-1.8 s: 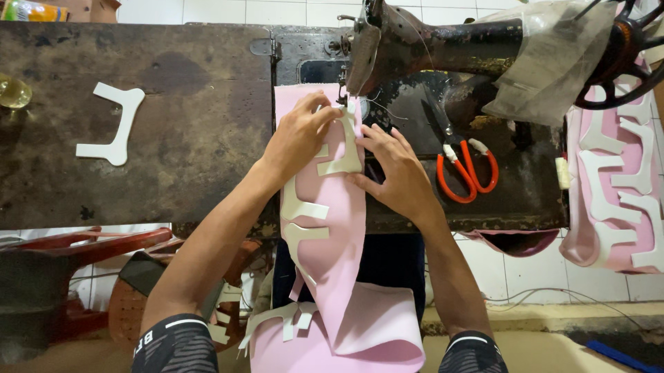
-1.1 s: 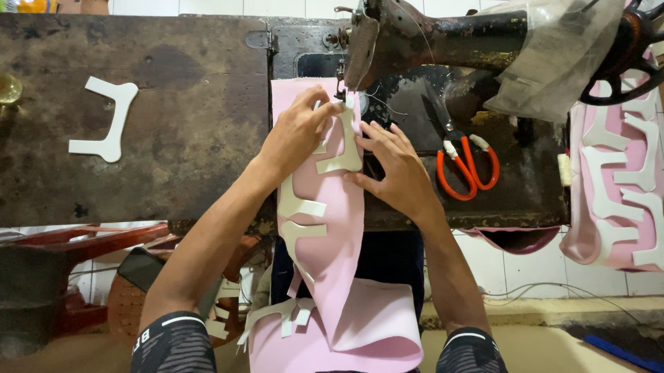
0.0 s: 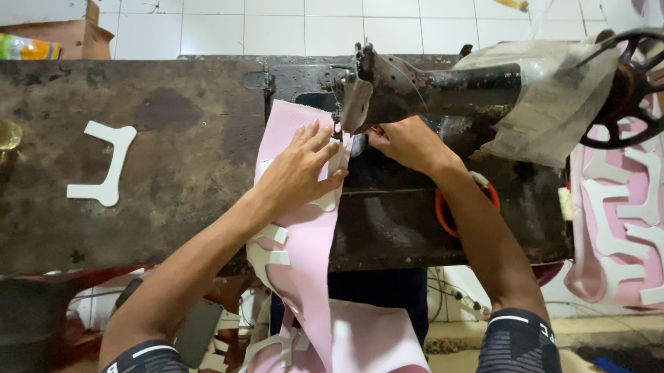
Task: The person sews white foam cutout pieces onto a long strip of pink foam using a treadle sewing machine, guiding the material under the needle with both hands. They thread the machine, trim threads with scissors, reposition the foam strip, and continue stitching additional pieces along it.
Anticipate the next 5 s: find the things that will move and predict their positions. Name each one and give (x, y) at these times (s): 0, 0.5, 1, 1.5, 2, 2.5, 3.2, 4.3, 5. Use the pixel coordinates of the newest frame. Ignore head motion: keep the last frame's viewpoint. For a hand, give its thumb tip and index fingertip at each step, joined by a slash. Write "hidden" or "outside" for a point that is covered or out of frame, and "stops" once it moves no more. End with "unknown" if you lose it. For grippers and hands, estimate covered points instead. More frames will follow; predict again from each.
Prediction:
long pink foam strip: (308, 259) (300, 258) (319, 265) (321, 269) (312, 267) (312, 261) (309, 261) (261, 252) (259, 255)
white U-shaped foam cutout: (334, 171) (330, 172) (335, 178) (336, 180) (335, 176) (333, 171) (333, 172) (311, 158) (313, 156)
left hand: (343, 175)/(337, 148) (339, 175)/(340, 149) (321, 160)/(337, 151) (326, 163)/(339, 152) (350, 168)/(341, 150) (348, 169)/(341, 153) (346, 169)/(340, 152) (324, 165)/(328, 152) (320, 166)/(338, 148)
right hand: (372, 135)/(372, 126) (372, 138)/(374, 130) (352, 180)/(367, 147) (352, 182)/(357, 149) (375, 150)/(376, 142) outside/(658, 47) outside (376, 69)/(366, 47) (370, 131)/(378, 128)

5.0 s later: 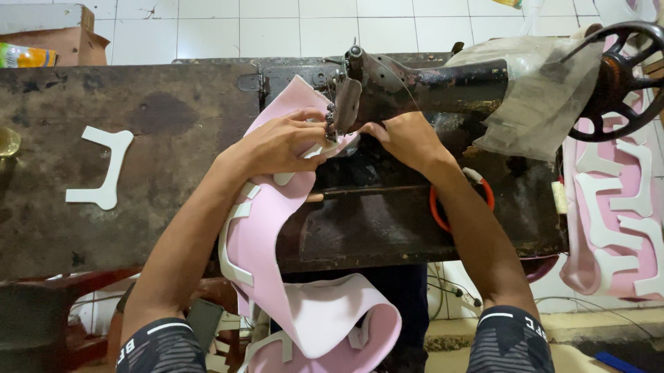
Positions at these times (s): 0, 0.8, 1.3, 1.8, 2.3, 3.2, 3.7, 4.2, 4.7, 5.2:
long pink foam strip: (257, 254) (251, 244) (247, 244) (254, 247) (253, 246) (294, 260) (313, 262) (312, 264) (332, 266) (339, 272)
white U-shaped foam cutout: (308, 155) (304, 147) (306, 150) (305, 149) (306, 152) (325, 177) (337, 175) stops
left hand: (315, 165)/(332, 147) (311, 161)/(315, 150) (314, 162)/(320, 151) (313, 159)/(318, 150) (312, 163)/(319, 154) (337, 171)/(334, 148) (323, 158)/(327, 149) (315, 155)/(327, 148) (317, 161)/(323, 152) (341, 193)/(338, 169)
right hand: (364, 129)/(372, 126) (365, 130)/(391, 137) (368, 127)/(380, 124) (380, 117)/(376, 98) (370, 107)/(369, 79) (377, 115)/(371, 100) (366, 125)/(367, 123) (318, 298)/(330, 284) (347, 290)/(350, 294) (365, 275)/(369, 270)

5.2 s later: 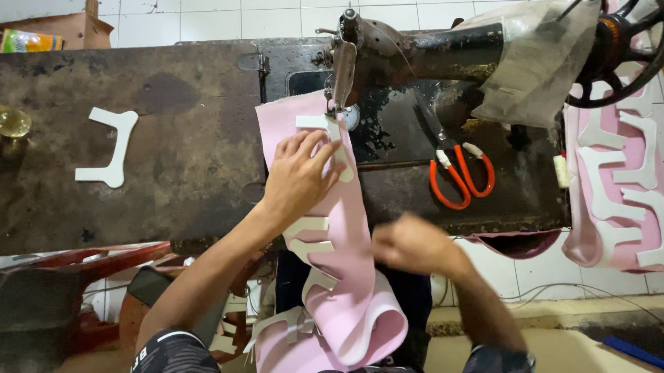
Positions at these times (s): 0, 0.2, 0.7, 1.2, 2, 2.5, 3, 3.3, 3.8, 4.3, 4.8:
long pink foam strip: (340, 243) (342, 241) (342, 231) (325, 225) (319, 223) (313, 221) (330, 221) (357, 220) (382, 221) (390, 221) (386, 216)
white U-shaped foam cutout: (337, 146) (338, 146) (335, 139) (328, 123) (321, 94) (326, 102) (319, 86) (308, 82) (297, 95) (301, 95) (306, 80)
left hand: (342, 167)/(338, 142) (343, 170)/(338, 143) (340, 166)/(337, 136) (334, 152)/(329, 128) (322, 134)/(323, 110) (318, 127)/(328, 108) (315, 122)/(321, 106) (321, 128)/(318, 107) (325, 132)/(312, 112) (324, 136)/(317, 118) (318, 124)/(317, 108)
right hand: (367, 248)/(371, 244) (360, 151)/(355, 139) (358, 136)/(345, 124) (359, 137)/(347, 126) (377, 96)/(375, 93) (370, 93)/(364, 98) (371, 102)/(367, 110) (372, 102)/(367, 112) (367, 103)/(367, 111) (365, 103)/(361, 98) (613, 27)/(610, 21)

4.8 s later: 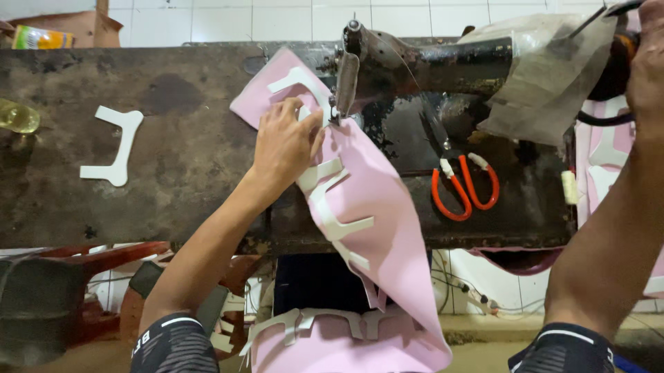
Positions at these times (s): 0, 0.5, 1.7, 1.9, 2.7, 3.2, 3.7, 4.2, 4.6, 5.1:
long pink foam strip: (386, 226) (339, 229) (321, 245) (319, 240) (327, 237) (326, 239) (327, 242) (326, 244) (325, 239) (321, 234)
white U-shaped foam cutout: (311, 85) (328, 78) stops
white U-shaped foam cutout: (124, 147) (124, 147) (144, 136) (283, 165) (339, 165) (338, 164) (337, 166) (338, 165) stops
left hand: (322, 131)/(321, 114) (311, 121)/(306, 88) (116, 113)/(104, 101) (247, 139)/(248, 124) (324, 145)/(324, 133) (308, 140)/(322, 137) (307, 152)/(322, 140) (316, 160)/(324, 145) (351, 162)/(337, 133) (344, 160)/(337, 132)
right hand: (631, 42)/(629, 36) (641, 76)/(659, 71) (333, 269)/(326, 253) (330, 276)/(320, 257) (332, 200)/(346, 165) (332, 202)/(351, 179) (332, 203)/(353, 185) (332, 203)/(354, 187) (401, 175)/(416, 162) (663, 65)/(653, 60)

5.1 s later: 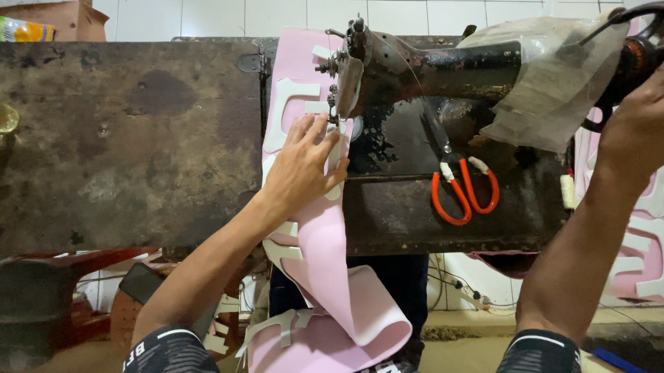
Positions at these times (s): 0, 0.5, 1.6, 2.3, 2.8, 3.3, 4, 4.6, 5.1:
long pink foam strip: (320, 238) (316, 235) (286, 213) (297, 229) (354, 235) (353, 234) (353, 230) (328, 222) (310, 223)
white U-shaped foam cutout: (336, 163) (333, 162) (313, 134) (321, 158) (346, 159) (344, 158) (342, 155) (335, 138) (330, 116)
left hand: (344, 162)/(336, 133) (336, 161)/(336, 133) (304, 156)/(317, 136) (328, 160)/(328, 133) (350, 167)/(333, 135) (340, 176)/(348, 152) (341, 176)/(341, 146) (328, 159)/(326, 128) (321, 144)/(325, 115)
right hand: outside/(654, 64) (654, 109)/outside (384, 87)/(386, 22) (384, 98)/(378, 83) (367, 133)/(375, 123) (355, 203)/(359, 160) (360, 150)/(346, 132) (360, 151)/(348, 138) (365, 128)/(363, 126)

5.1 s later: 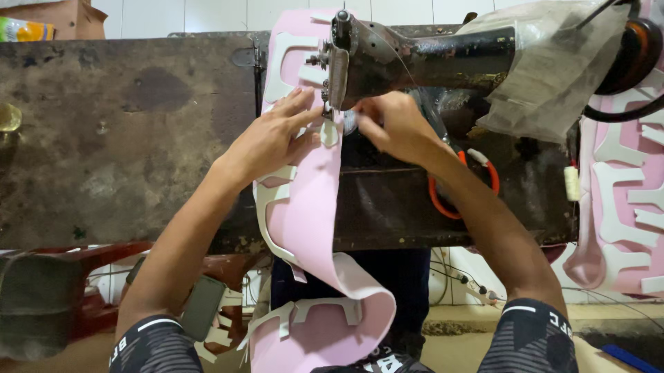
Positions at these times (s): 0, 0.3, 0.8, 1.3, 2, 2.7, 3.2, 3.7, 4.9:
long pink foam strip: (306, 218) (305, 213) (295, 210) (361, 206) (375, 199) (365, 196) (342, 196) (342, 197) (280, 220)
white U-shaped foam cutout: (324, 109) (322, 101) (321, 96) (306, 86) (296, 98) (303, 75) (317, 79) stops
black spoked sewing machine handwheel: (633, 57) (633, 57) (633, 57) (633, 57) (633, 57) (636, 54) (633, 47) (638, 49) (640, 44)
left hand: (316, 137)/(320, 108) (311, 135)/(327, 111) (309, 124)/(320, 109) (312, 133)/(312, 114) (318, 142)/(312, 120) (307, 124)/(313, 107) (287, 114)/(253, 78) (290, 116)/(252, 81) (218, 183)/(205, 155)
right hand: (361, 120)/(359, 119) (374, 91)/(372, 89) (367, 101)/(369, 108) (366, 103)/(367, 101) (363, 96)/(357, 86) (624, 28)/outside (536, 75)/(605, 13) (374, 12)/outside outside

